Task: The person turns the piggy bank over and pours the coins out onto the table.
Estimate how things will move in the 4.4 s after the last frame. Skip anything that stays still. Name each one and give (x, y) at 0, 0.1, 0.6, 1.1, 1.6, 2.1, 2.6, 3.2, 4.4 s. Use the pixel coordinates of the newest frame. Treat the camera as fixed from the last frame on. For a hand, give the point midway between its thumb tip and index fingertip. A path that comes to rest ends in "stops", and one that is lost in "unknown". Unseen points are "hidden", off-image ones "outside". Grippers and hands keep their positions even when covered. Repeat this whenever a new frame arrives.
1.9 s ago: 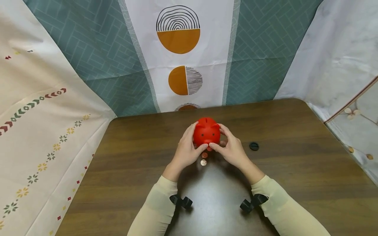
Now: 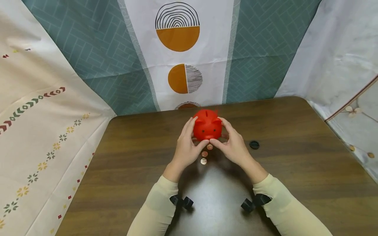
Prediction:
red piggy bank: (207, 125) (207, 131) (207, 124) (207, 128) (208, 129) (208, 125) (206, 128) (207, 128) (196, 135)
left hand: (202, 130) (202, 130) (202, 129) (203, 131) (203, 130) (203, 130) (200, 131) (202, 129) (190, 138)
right hand: (212, 130) (211, 131) (212, 130) (212, 132) (213, 132) (213, 132) (211, 132) (213, 131) (203, 139)

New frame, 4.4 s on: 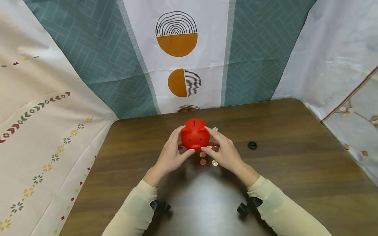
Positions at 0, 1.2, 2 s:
red piggy bank: (195, 135) (168, 150) (166, 153)
left hand: (189, 138) (160, 156) (158, 158)
right hand: (201, 139) (172, 154) (169, 157)

